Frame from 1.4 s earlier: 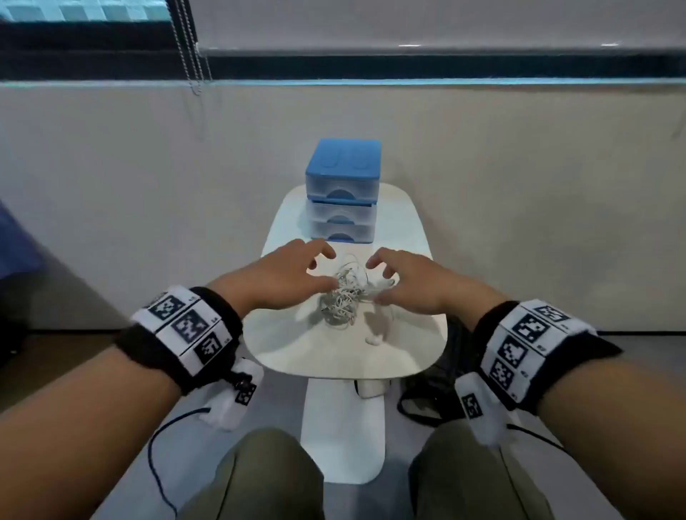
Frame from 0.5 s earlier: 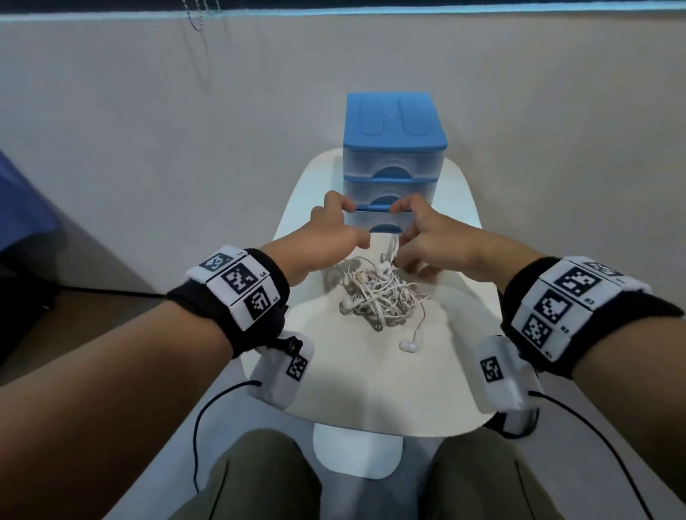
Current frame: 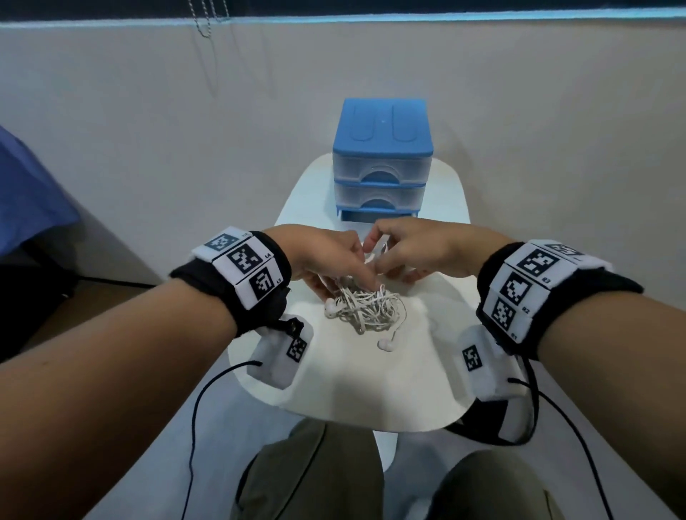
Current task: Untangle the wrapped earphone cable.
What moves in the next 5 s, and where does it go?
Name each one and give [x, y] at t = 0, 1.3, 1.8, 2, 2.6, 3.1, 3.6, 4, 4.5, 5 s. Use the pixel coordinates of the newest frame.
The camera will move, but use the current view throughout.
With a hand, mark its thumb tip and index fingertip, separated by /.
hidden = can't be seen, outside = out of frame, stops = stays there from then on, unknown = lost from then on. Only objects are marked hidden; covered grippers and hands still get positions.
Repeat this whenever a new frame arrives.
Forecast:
tangled white earphones: [368, 301] [388, 255] [396, 261] [386, 251] [367, 271] [366, 288] [362, 286] [375, 292] [378, 286] [380, 285]
left hand: [376, 290]/[365, 265] [362, 268]/[363, 234] [374, 286]/[389, 228] [376, 271]/[374, 254] [357, 261]/[360, 241] [362, 274]/[366, 272] [361, 275]/[367, 280] [393, 312]/[378, 262] [351, 282]/[356, 277] [377, 277]/[364, 279]
right hand: [370, 273]/[364, 251] [396, 265]/[384, 227] [386, 257]/[363, 236] [387, 228]/[376, 235] [389, 257]/[391, 262] [385, 274]/[383, 290] [370, 299]/[379, 287] [384, 281]/[382, 293] [389, 272]/[382, 276] [390, 268]/[387, 275]

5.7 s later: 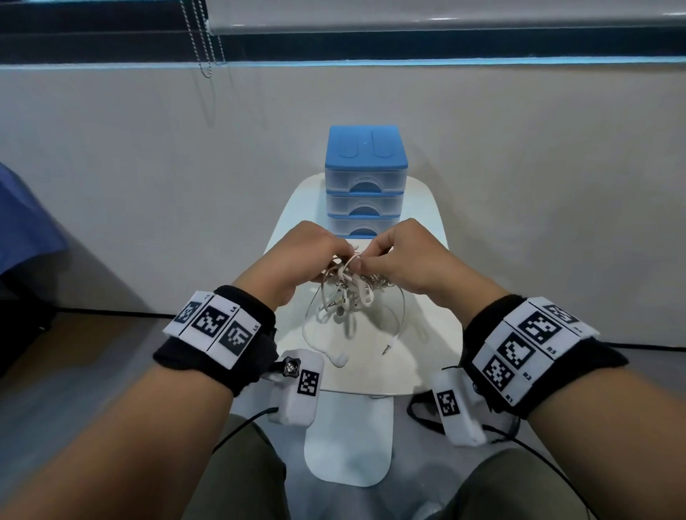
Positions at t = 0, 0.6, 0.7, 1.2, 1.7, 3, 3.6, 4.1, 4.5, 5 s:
tangled white earphones: [350, 285] [355, 274] [365, 269] [368, 283] [368, 287] [374, 292] [364, 287] [359, 289] [364, 291] [371, 295]
left hand: [348, 255]/[345, 268] [348, 265]/[372, 249] [361, 287]/[375, 256] [355, 274]/[367, 272] [355, 265]/[360, 272] [376, 279]/[368, 276] [354, 260]/[353, 272] [355, 259]/[348, 267] [357, 270]/[351, 261] [351, 280]/[356, 271]
right hand: [350, 267]/[362, 273] [375, 248]/[378, 251] [379, 245]/[383, 246] [379, 261]/[381, 250] [378, 265]/[375, 266] [382, 275]/[381, 253] [383, 278]/[376, 251] [367, 275]/[366, 270] [395, 265]/[388, 271] [386, 283]/[387, 284]

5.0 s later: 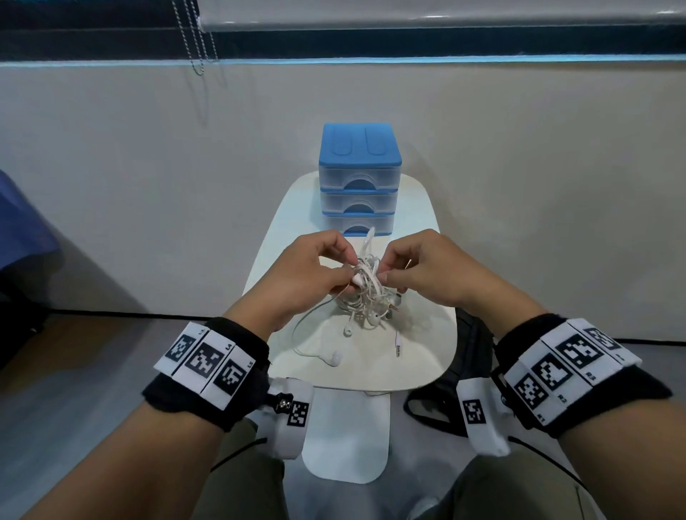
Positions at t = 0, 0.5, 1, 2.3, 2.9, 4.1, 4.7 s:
tangled white earphones: [367, 292] [370, 294] [368, 293] [370, 308] [368, 307] [371, 313] [365, 296]
left hand: [347, 277]/[351, 268] [361, 284]/[366, 278] [356, 275]/[359, 279] [366, 273]/[358, 289] [366, 260]/[363, 271] [356, 277]/[360, 286] [367, 261]/[359, 278]
right hand: [382, 280]/[383, 281] [390, 287]/[387, 287] [389, 284]/[389, 283] [393, 306]/[391, 303] [388, 318]/[391, 316] [376, 291]/[369, 285] [388, 231]/[373, 223]

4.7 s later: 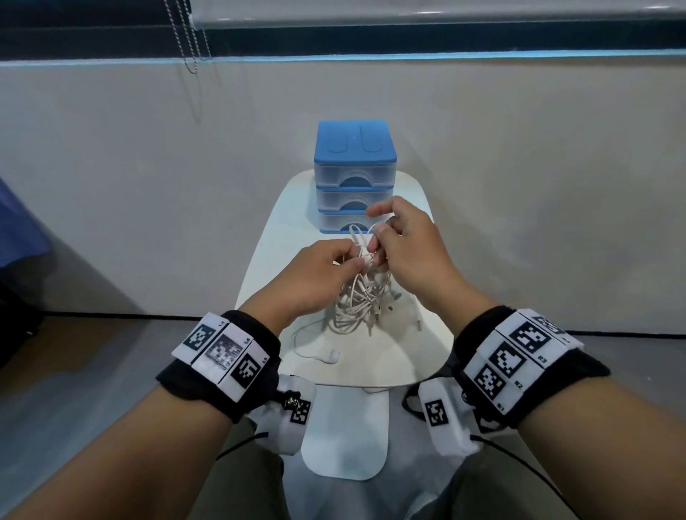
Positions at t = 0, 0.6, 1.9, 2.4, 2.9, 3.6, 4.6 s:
left hand: [363, 258]/[355, 275] [365, 282]/[357, 280] [366, 270]/[361, 246] [370, 287]/[353, 260] [374, 274]/[362, 261] [369, 275]/[360, 263] [358, 267]/[363, 259]
right hand: [383, 228]/[368, 220] [409, 187]/[386, 226] [427, 193]/[399, 232] [406, 263]/[405, 249] [378, 273]/[382, 275] [404, 209]/[442, 223] [381, 276]/[381, 275]

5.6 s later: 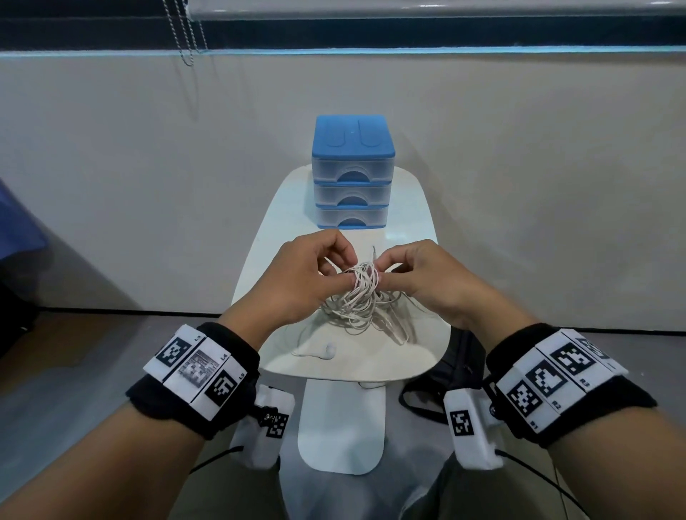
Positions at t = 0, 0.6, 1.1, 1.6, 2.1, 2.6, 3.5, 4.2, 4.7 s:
tangled white earphones: [360, 297] [360, 296] [359, 296] [359, 297] [360, 294] [360, 292] [351, 273] [332, 267] [341, 295]
left hand: [358, 281]/[353, 266] [360, 278]/[357, 260] [350, 271]/[353, 257] [342, 283]/[354, 251] [346, 272]/[348, 244] [356, 275]/[364, 257] [344, 245]/[353, 251] [319, 247]/[327, 243] [354, 262]/[336, 285]
right hand: [367, 283]/[370, 283] [369, 282]/[374, 281] [376, 281]/[379, 278] [370, 280]/[377, 279] [363, 256]/[372, 257] [363, 242]/[370, 248] [397, 165]/[407, 194] [420, 195]/[403, 213] [381, 289]/[392, 296]

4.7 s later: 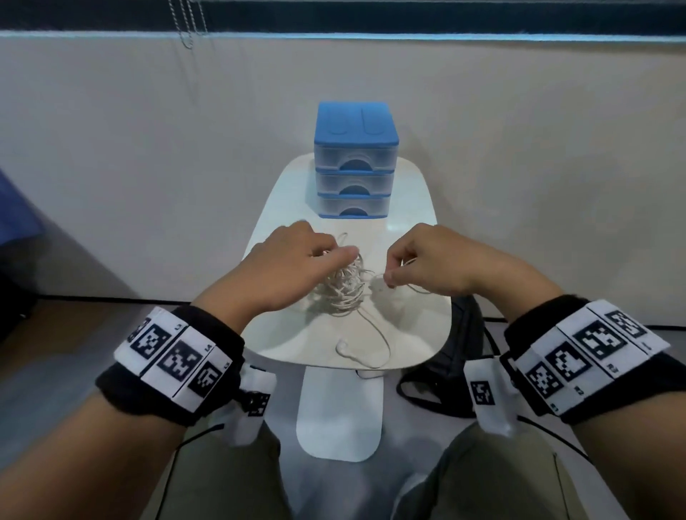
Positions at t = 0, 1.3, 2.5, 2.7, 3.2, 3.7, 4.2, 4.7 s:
tangled white earphones: [343, 283] [352, 293] [377, 270] [368, 268] [365, 296] [370, 302] [375, 267] [363, 268]
left hand: [357, 250]/[338, 273] [364, 266]/[355, 267] [359, 271]/[349, 263] [346, 265]/[347, 234] [367, 264]/[356, 266] [377, 271]/[368, 267] [354, 247]/[346, 245] [342, 243]/[357, 253]
right hand: [384, 278]/[394, 285] [362, 282]/[377, 298] [432, 127]/[362, 210] [459, 111]/[368, 150] [459, 113]/[429, 122] [381, 242]/[370, 206] [399, 209]/[398, 222] [388, 256]/[394, 270]

